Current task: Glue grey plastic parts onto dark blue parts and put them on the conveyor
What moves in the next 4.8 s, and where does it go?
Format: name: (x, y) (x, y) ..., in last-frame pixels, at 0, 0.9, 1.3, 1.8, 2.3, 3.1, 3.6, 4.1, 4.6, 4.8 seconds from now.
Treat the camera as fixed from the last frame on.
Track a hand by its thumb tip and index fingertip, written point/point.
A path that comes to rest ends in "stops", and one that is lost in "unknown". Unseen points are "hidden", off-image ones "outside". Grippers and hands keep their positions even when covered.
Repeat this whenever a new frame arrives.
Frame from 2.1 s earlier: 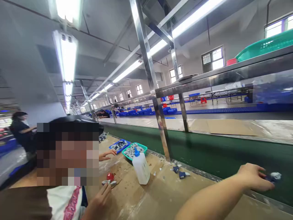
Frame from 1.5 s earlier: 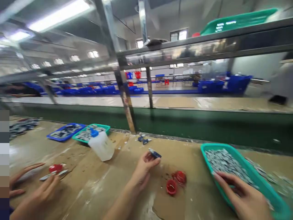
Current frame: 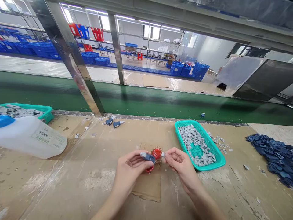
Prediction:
dark blue plastic part with grey tip: (148, 158) (151, 163) (152, 166) (136, 150) (119, 127) hidden hidden (111, 105) stops
dark blue plastic part with grey tip: (202, 116) (202, 116) (202, 116) (202, 116) (202, 116) hidden hidden (165, 115) (137, 139) (137, 140)
small grey plastic piece: (163, 155) (158, 162) (157, 165) (150, 152) hidden hidden hidden hidden hidden hidden
small grey plastic piece: hidden hidden hidden hidden hidden hidden hidden (180, 142) (163, 149) (160, 150)
left hand: (153, 162)/(148, 154) (158, 166)/(154, 159) (159, 170)/(157, 161) (153, 154)/(146, 138) (137, 125)/(137, 117) unknown
right hand: (165, 154)/(165, 158) (159, 160)/(160, 163) (158, 164)/(162, 162) (182, 145)/(180, 144) (194, 144)/(188, 137) unknown

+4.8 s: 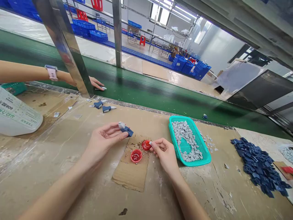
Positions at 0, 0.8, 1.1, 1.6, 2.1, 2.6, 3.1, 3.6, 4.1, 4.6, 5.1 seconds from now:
dark blue plastic part with grey tip: (126, 130) (138, 141) (143, 148) (143, 151) (136, 141) (125, 141) (116, 126) (145, 96) (135, 95) stops
dark blue plastic part with grey tip: (205, 116) (205, 116) (205, 116) (205, 116) (205, 116) (205, 116) (205, 116) (205, 116) (158, 102) (121, 126) (124, 129)
small grey plastic piece: (151, 143) (152, 145) (147, 150) (147, 154) hidden hidden hidden hidden hidden hidden hidden
small grey plastic piece: hidden hidden hidden hidden hidden hidden hidden hidden (180, 136) (160, 145) (152, 143)
left hand: (128, 134)/(125, 125) (138, 145)/(134, 137) (144, 152)/(141, 145) (145, 155)/(146, 146) (151, 149)/(151, 132) (148, 147)/(147, 139) (140, 132)/(136, 120) (161, 97)/(159, 94) (166, 102)/(165, 100) (124, 125)/(127, 120) (129, 129)/(130, 123)
right hand: (152, 142)/(152, 145) (153, 145)/(154, 149) (148, 149)/(149, 153) (147, 152)/(149, 155) (160, 147)/(153, 151) (198, 138)/(195, 136) (180, 140)/(179, 138) (183, 141)/(178, 139) (182, 136)/(178, 133) (162, 145)/(159, 147) (154, 142)/(153, 144)

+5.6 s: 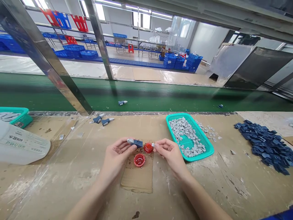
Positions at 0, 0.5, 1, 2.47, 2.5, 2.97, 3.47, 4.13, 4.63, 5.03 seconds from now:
dark blue plastic part with grey tip: (136, 143) (147, 152) (157, 150) (145, 102) (144, 101) (141, 102) (123, 104) (122, 97) stops
dark blue plastic part with grey tip: (220, 106) (220, 106) (220, 106) (220, 106) (220, 106) (220, 106) (220, 106) (220, 106) (192, 98) (202, 88)
small grey plastic piece: (153, 145) (150, 152) (152, 153) hidden hidden hidden hidden hidden hidden hidden
small grey plastic piece: hidden hidden hidden (183, 126) (183, 126) (156, 143) (151, 145) (152, 144) (161, 142) (170, 139)
left hand: (137, 145)/(135, 141) (145, 155)/(146, 148) (148, 154)/(148, 145) (133, 108)/(134, 100) (132, 107)/(134, 100) (132, 107)/(133, 100) (132, 108)/(135, 103) (135, 106)/(136, 103) (175, 100)/(172, 98) (172, 99)/(168, 98)
right hand: (155, 144)/(155, 146) (150, 151)/(152, 151) (152, 153)/(152, 154) (186, 128)/(181, 126) (186, 127)/(180, 125) (157, 143)/(155, 144) (152, 144)/(153, 146) (152, 143)/(153, 144) (149, 146)/(152, 143) unknown

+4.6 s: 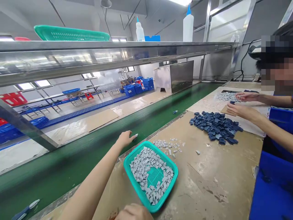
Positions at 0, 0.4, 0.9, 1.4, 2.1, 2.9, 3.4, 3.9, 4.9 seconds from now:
dark blue plastic part with grey tip: (134, 136) (120, 138) (107, 213) (122, 209) (86, 175) hidden hidden (66, 182) (66, 182)
dark blue plastic part with grey tip: (175, 112) (175, 112) (175, 112) (175, 112) (175, 112) (175, 112) (149, 126) (83, 163) outside
small grey plastic piece: outside (116, 219) (122, 208) (124, 211) (79, 183) hidden hidden hidden hidden
left hand: (135, 135)/(133, 133) (124, 143)/(123, 141) (117, 216)/outside (122, 216)/outside (84, 182)/(85, 170) (125, 136)/(126, 134) (149, 129)/(148, 127) (99, 162)/(100, 158) outside

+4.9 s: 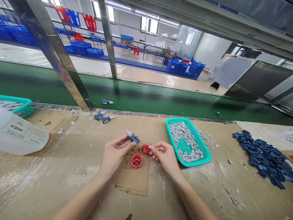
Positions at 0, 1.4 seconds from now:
dark blue plastic part with grey tip: (133, 137) (144, 155)
small grey plastic piece: (150, 147) (148, 155)
left hand: (137, 142)/(133, 133) (147, 159)/(144, 152)
right hand: (150, 146)/(151, 149) (148, 155)/(151, 153)

